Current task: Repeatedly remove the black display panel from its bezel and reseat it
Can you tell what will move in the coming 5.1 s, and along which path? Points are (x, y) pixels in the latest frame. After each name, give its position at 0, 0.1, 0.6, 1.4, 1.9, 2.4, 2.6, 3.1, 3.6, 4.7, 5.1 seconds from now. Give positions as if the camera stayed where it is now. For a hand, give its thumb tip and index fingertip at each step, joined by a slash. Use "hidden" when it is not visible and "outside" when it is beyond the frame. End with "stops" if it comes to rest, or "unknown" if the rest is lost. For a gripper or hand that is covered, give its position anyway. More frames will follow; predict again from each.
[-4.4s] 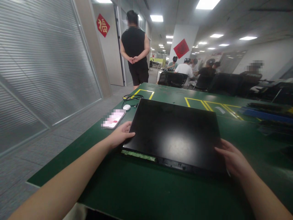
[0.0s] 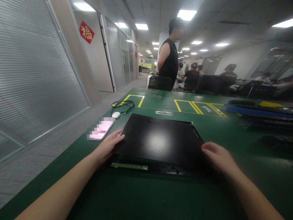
left hand: (127, 137)/(127, 129) (127, 136)/(129, 130) (128, 138)/(129, 129) (126, 137)/(126, 129) (127, 141)/(126, 135) (127, 143)/(125, 137) (128, 143)/(126, 135) (124, 158)/(130, 141) (122, 160)/(130, 142) (121, 160)/(128, 147) (122, 159)/(128, 148)

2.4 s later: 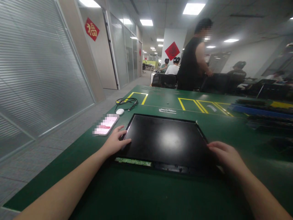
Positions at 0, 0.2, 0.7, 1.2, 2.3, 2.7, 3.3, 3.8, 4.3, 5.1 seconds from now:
left hand: (131, 139)/(129, 133) (131, 139)/(130, 132) (127, 154)/(134, 138) (126, 156)/(134, 139) (125, 155)/(131, 144) (126, 155)/(132, 145) (128, 139)/(129, 135) (124, 138)/(129, 135) (124, 138)/(129, 134) (125, 130)/(127, 124)

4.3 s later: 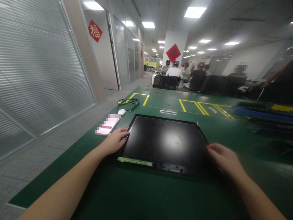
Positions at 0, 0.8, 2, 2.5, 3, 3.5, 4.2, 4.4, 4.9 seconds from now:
black display panel: (167, 141) (165, 138) (164, 138) (166, 138) (166, 140) (166, 140) (164, 138) (164, 137) (168, 132)
left hand: (125, 138)/(130, 134) (127, 130)/(128, 125) (130, 132)/(126, 126) (128, 135)/(133, 129) (133, 134)/(133, 133) (135, 137)/(135, 133) (136, 133)/(136, 128) (135, 133)/(135, 126) (133, 131)/(132, 121)

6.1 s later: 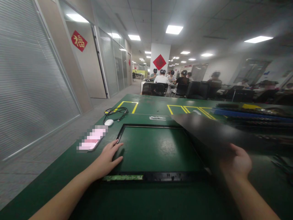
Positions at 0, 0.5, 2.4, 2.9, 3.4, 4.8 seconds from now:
black display panel: hidden hidden hidden (175, 138) (152, 142) (158, 140)
left hand: (121, 156)/(123, 144) (122, 156)/(124, 146) (122, 149)/(124, 142) (109, 138)/(123, 135) (105, 139)/(111, 131) (120, 151)/(121, 140)

